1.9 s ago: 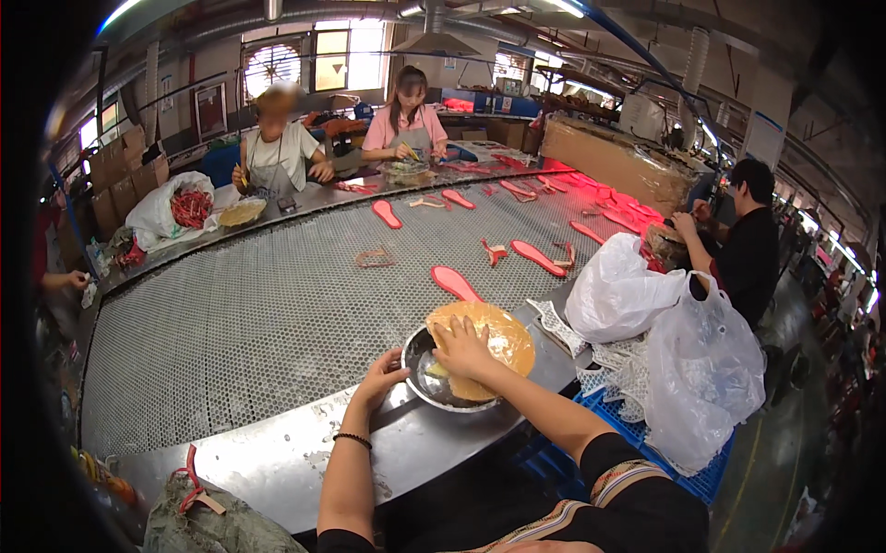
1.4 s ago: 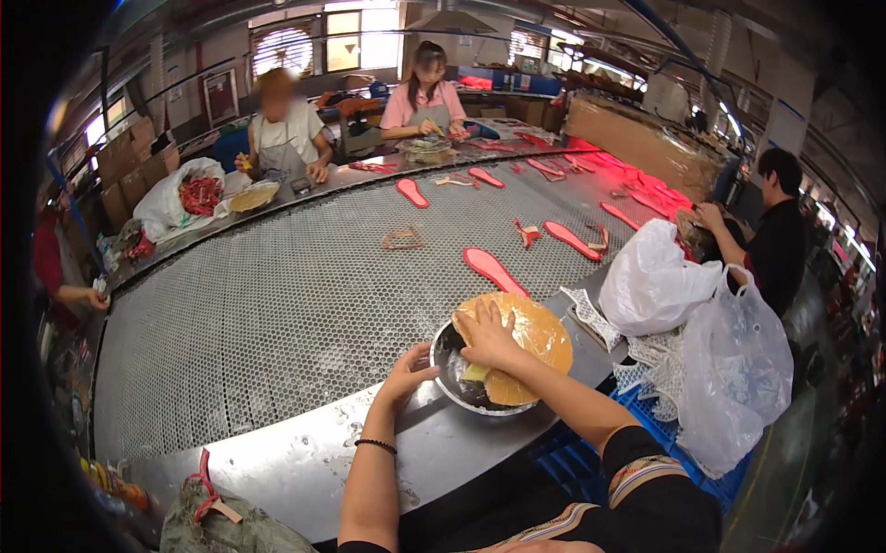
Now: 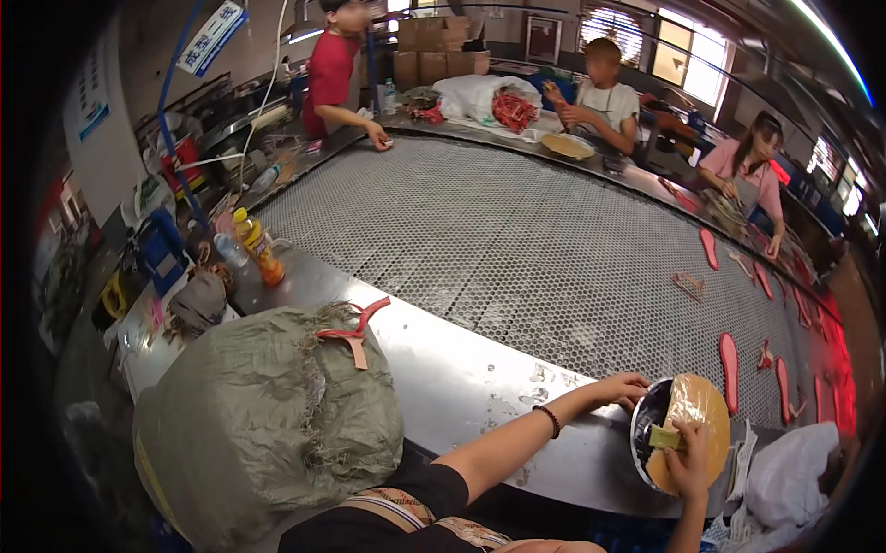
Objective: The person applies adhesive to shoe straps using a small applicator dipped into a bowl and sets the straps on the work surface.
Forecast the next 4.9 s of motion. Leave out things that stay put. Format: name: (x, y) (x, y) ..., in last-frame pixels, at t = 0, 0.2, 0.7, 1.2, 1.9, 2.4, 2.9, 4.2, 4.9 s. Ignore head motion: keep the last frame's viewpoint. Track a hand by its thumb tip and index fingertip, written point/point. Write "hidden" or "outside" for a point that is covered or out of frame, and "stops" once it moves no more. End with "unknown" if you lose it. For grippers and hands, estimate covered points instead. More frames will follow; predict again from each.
yellow-green adhesive applicator: (666, 438) (659, 427) (685, 425) stops
left hand: (644, 391)/(650, 388) (637, 386)/(643, 382) (630, 383)/(637, 380) (619, 380)/(627, 376) (637, 387)/(642, 386) (639, 383)/(644, 382) (631, 382)/(637, 381) stops
right hand: (664, 450)/(673, 426) (667, 439)/(676, 426) (745, 445)/(749, 440) (713, 463)/(720, 458) (722, 470)/(735, 454) (723, 462)/(728, 457) stops

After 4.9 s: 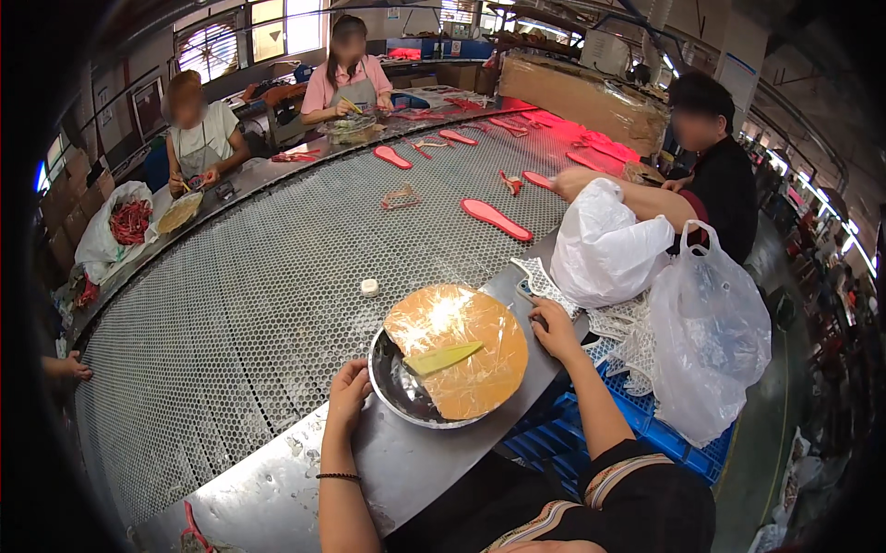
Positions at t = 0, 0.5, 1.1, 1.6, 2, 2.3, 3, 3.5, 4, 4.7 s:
small white round roll: (368, 288) (368, 288) (368, 288) (368, 288) (368, 288) (368, 288) (396, 276) (252, 334) (122, 391) hidden
left hand: (367, 369)/(371, 363) (378, 364)/(382, 357) (382, 362)/(386, 353) (376, 363)/(382, 355) (376, 366)/(381, 358) (372, 364)/(378, 356) (388, 357)/(391, 348) (390, 346)/(394, 338) (384, 349)/(384, 341) (380, 356)/(385, 349)
right hand: (536, 324)/(534, 314) (543, 320)/(539, 311) (547, 317)/(543, 309) (545, 317)/(541, 310) (546, 322)/(542, 313) (543, 307)/(538, 299) (430, 269)/(413, 255) (464, 232)/(458, 228) (287, 383)/(241, 377) (521, 300)/(531, 283)

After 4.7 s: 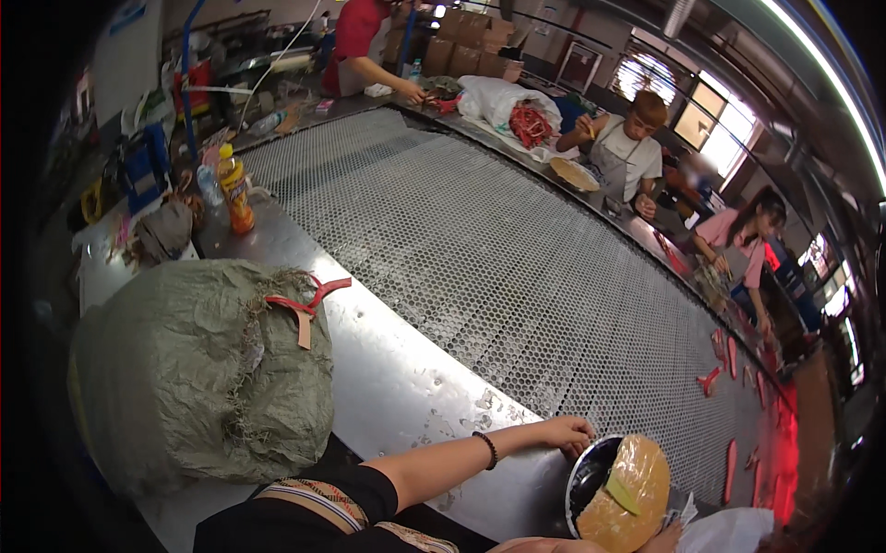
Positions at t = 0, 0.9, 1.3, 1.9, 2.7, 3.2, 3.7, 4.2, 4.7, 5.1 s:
left hand: (582, 437)/(587, 437) (574, 433)/(580, 434) (573, 431)/(579, 433) (567, 430)/(570, 429) (562, 430)/(565, 430) (563, 426)/(568, 425) (547, 400)/(547, 394) (548, 422)/(551, 413) (517, 404)/(539, 403) (328, 525)/(417, 491)
right hand: (666, 513)/(679, 512) (664, 526)/(680, 517) (660, 526)/(680, 514) (660, 520)/(675, 514) (663, 521)/(676, 515) (666, 523)/(680, 516) (674, 523)/(685, 513) (647, 514)/(656, 506) outside/(670, 546) outside

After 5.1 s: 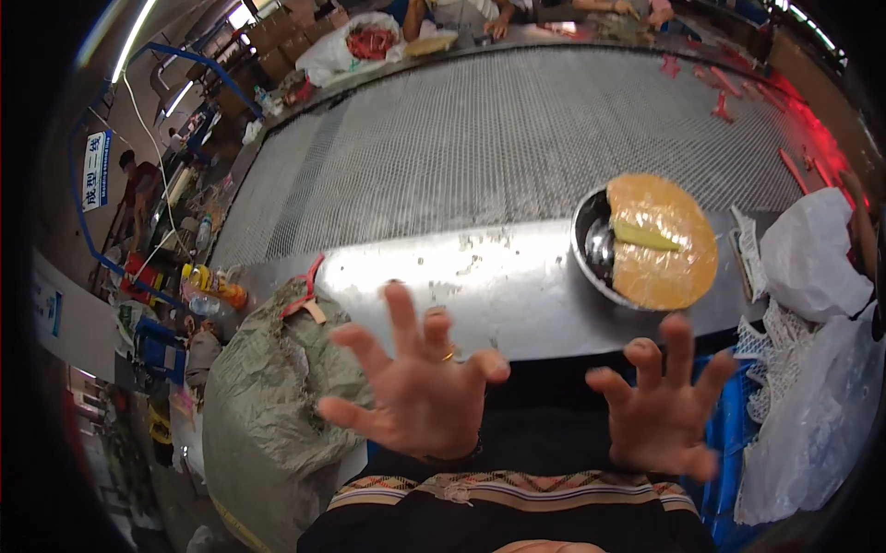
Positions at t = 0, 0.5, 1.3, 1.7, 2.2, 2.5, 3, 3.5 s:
left hand: (317, 403)/(325, 318) (271, 471)/(278, 417) (327, 523)/(346, 459) (316, 476)/(327, 385) (584, 388)/(603, 340) (591, 264)/(589, 241) (599, 112)/(601, 88) outside
right hand: (717, 467)/(737, 356) (770, 416)/(748, 283) (482, 343)/(528, 152) (522, 440)/(568, 136) (712, 420)/(706, 336) (681, 326)/(661, 246) (667, 161)/(614, 128) unknown

